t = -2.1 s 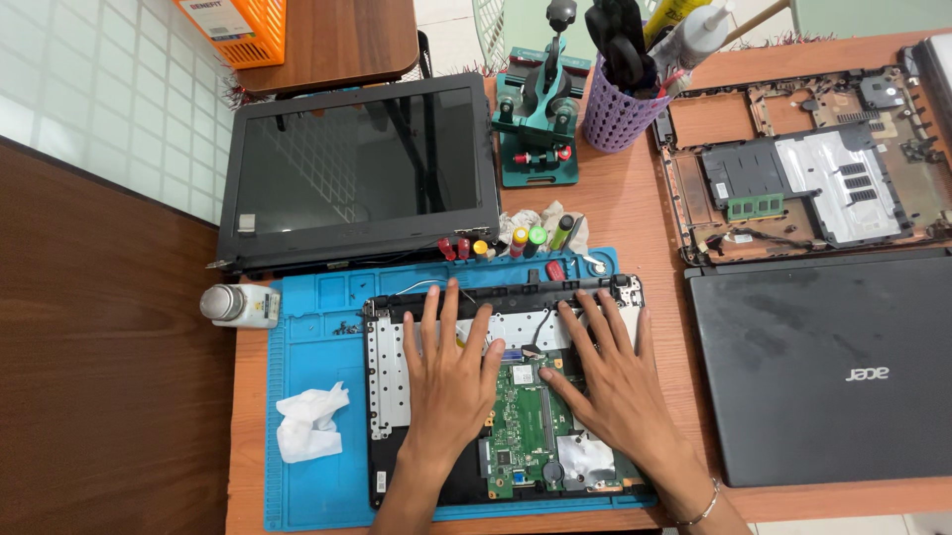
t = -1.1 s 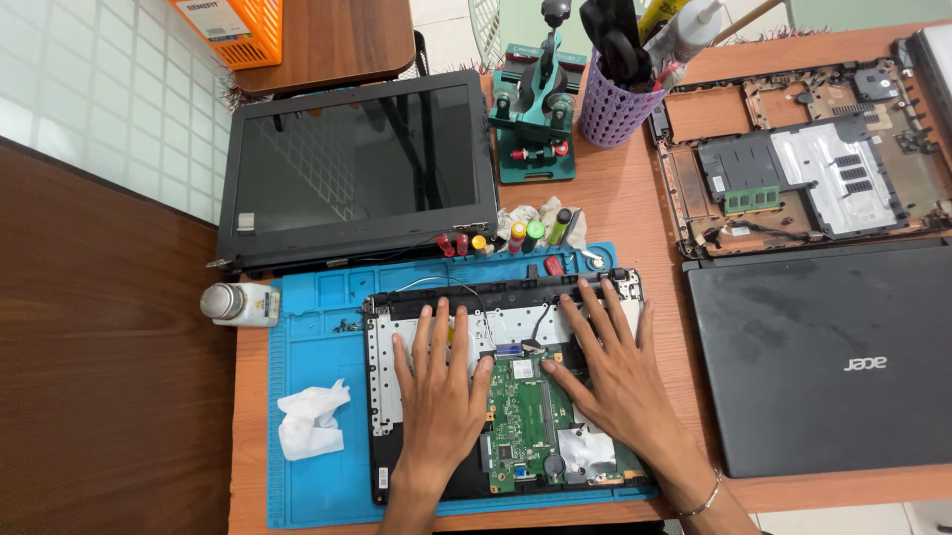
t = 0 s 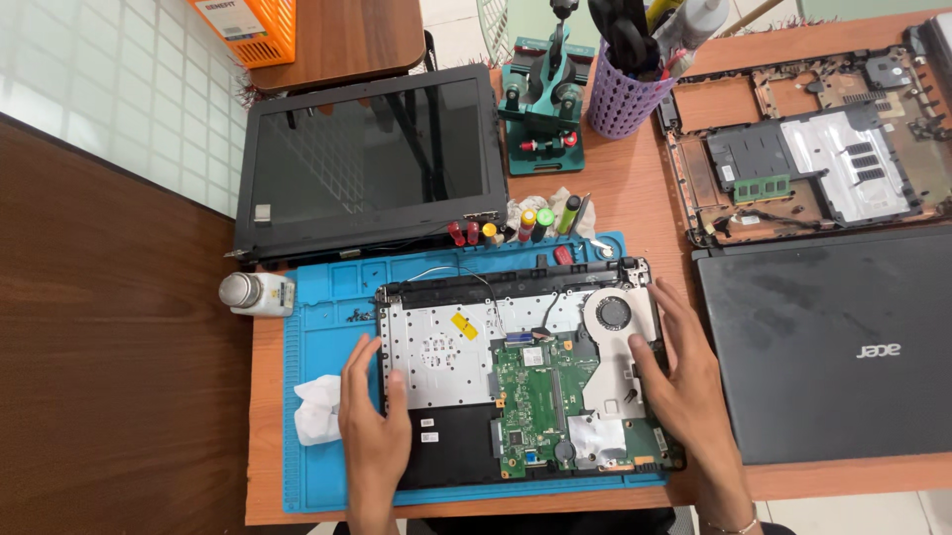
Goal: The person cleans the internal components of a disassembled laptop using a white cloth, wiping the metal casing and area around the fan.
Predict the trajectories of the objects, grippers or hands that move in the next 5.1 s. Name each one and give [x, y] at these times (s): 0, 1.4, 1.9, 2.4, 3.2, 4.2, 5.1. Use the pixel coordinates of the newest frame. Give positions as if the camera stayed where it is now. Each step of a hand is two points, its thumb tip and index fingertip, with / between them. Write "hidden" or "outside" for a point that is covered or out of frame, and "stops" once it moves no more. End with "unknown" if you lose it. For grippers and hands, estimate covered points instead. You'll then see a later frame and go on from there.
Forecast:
white cleaning cloth: [318, 409] [318, 409] [337, 400] [344, 392] [462, 343] [457, 333] [453, 333]
left hand: [396, 372]/[375, 344] [375, 392]/[369, 368] [344, 418]/[328, 392] [342, 393]/[334, 393] [452, 375]/[459, 341] [453, 367]/[473, 327] [454, 360]/[472, 320]
right hand: [635, 338]/[655, 287] [609, 339]/[616, 295] [581, 341]/[580, 299] [584, 339]/[583, 302] [575, 351]/[572, 311] [574, 352]/[566, 315] [556, 352]/[545, 309]

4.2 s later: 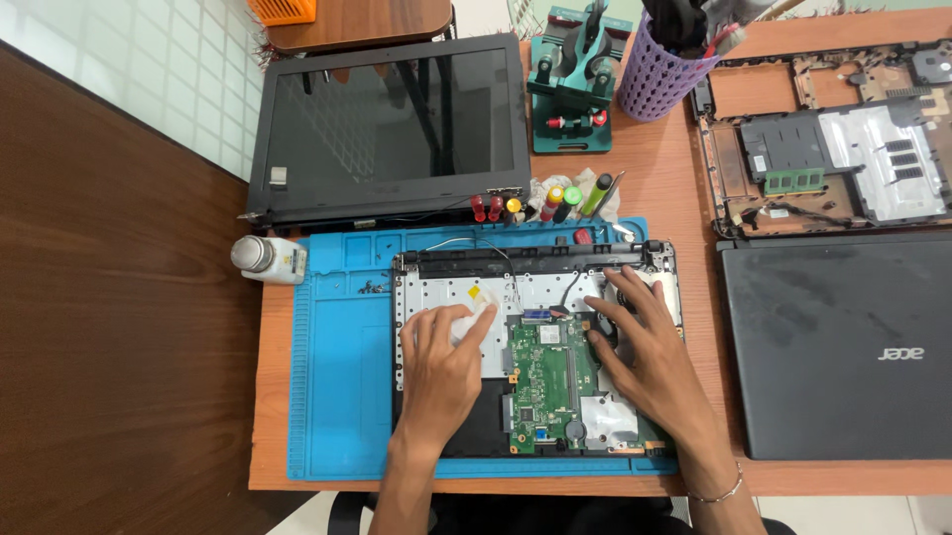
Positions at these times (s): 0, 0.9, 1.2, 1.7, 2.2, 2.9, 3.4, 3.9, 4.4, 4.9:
white cleaning cloth: [474, 312] [470, 311] [467, 289] [482, 292] [452, 293] [486, 284] [483, 286] [491, 282] [491, 282] [504, 277]
left hand: [468, 346]/[491, 307] [469, 339]/[491, 300] [464, 326]/[481, 283] [476, 326]/[496, 282] [453, 331]/[467, 286] [483, 317]/[498, 271] [480, 318]/[495, 277] [491, 316]/[505, 281] [490, 317]/[504, 281] [504, 309]/[515, 276]
right hand: [593, 339]/[588, 301] [576, 338]/[568, 293] [567, 333]/[558, 303] stops

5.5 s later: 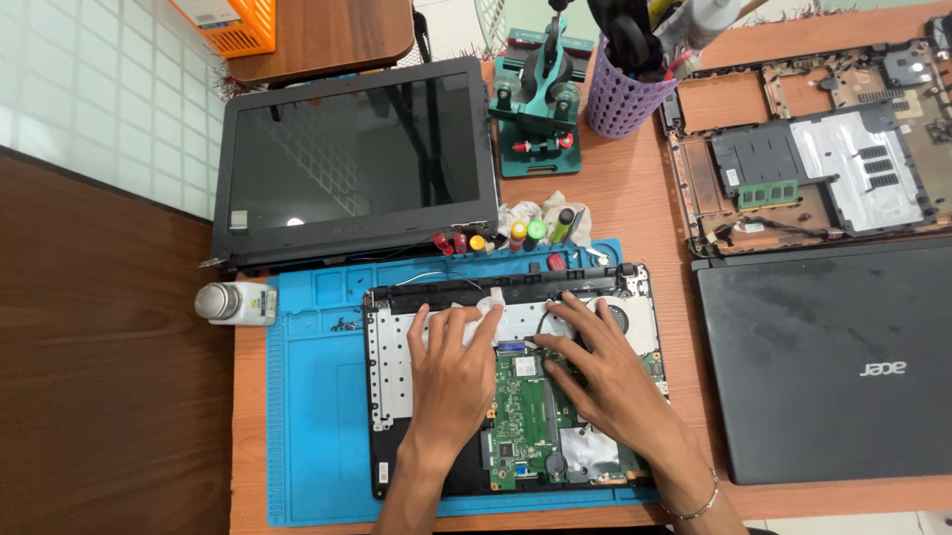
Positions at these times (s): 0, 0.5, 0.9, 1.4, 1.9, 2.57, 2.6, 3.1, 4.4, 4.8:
white cleaning cloth: [482, 312] [492, 313] [498, 312] [525, 312] [545, 314] [543, 322] [545, 324] [549, 316] stops
left hand: [486, 345]/[496, 307] [491, 349]/[508, 307] [493, 344]/[516, 313] [509, 345]/[543, 307] [533, 341]/[562, 306] [534, 355]/[565, 321] [535, 356]/[565, 325] [532, 342]/[572, 316] [529, 338]/[571, 319] [524, 344]/[570, 327]
right hand: [546, 369]/[534, 341] [560, 363]/[550, 338] [585, 357]/[579, 324] [602, 360]/[603, 321] stops

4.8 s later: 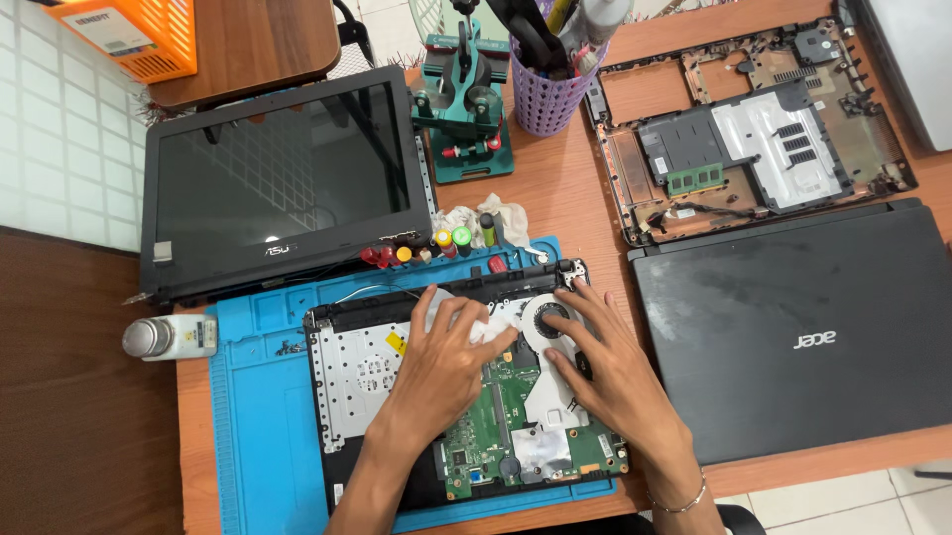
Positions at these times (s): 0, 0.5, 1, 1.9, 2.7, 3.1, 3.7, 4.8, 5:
white cleaning cloth: [492, 324] [488, 327] [491, 316] [508, 300] [523, 284] [531, 277] [534, 276] [530, 272] [531, 268]
left hand: [471, 354]/[513, 332] [471, 356]/[512, 342] [476, 345]/[508, 308] [495, 327]/[522, 296] [516, 312]/[534, 277] [521, 300]/[538, 275] [523, 292]/[549, 273] [521, 306]/[532, 264] [521, 303]/[541, 264]

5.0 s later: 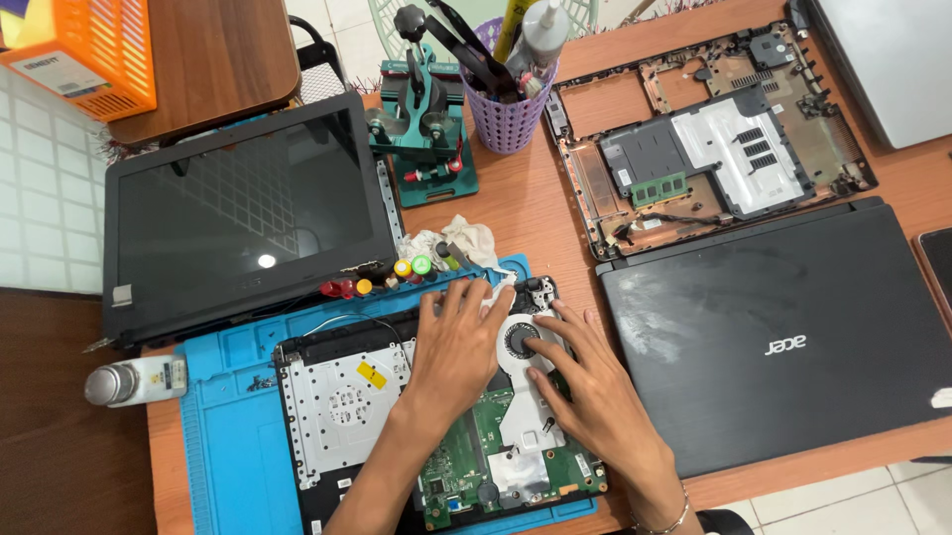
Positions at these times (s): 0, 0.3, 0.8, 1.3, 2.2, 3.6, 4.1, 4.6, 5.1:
white cleaning cloth: [497, 293] [497, 294] [501, 296] [508, 303] [490, 296] [459, 317] stops
left hand: [489, 329]/[506, 288] [489, 323]/[507, 288] [489, 322]/[511, 298] [497, 328]/[518, 298] [477, 337]/[496, 290] [439, 338]/[456, 313] [442, 334]/[459, 310] [440, 330]/[450, 311] [440, 335]/[467, 300]

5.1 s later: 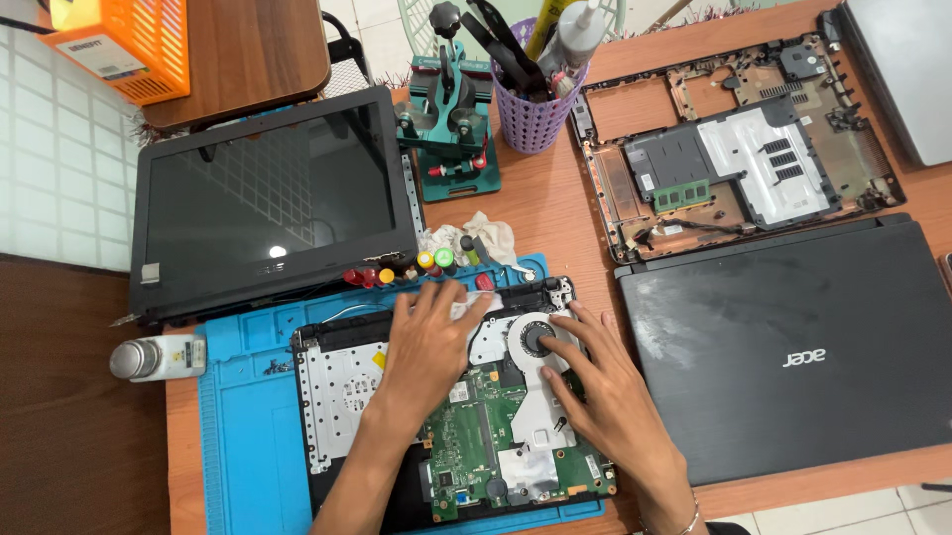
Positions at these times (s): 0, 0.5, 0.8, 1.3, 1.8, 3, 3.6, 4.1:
white cleaning cloth: [474, 306] [475, 305] [486, 304] [504, 308] [516, 292] [531, 290] [529, 300] [524, 301]
left hand: [456, 328]/[485, 295] [454, 330]/[486, 294] [465, 324]/[485, 299] [482, 327]/[499, 305] [498, 326]/[521, 283] [514, 325]/[537, 287] [509, 322]/[534, 296] [511, 316]/[536, 298]

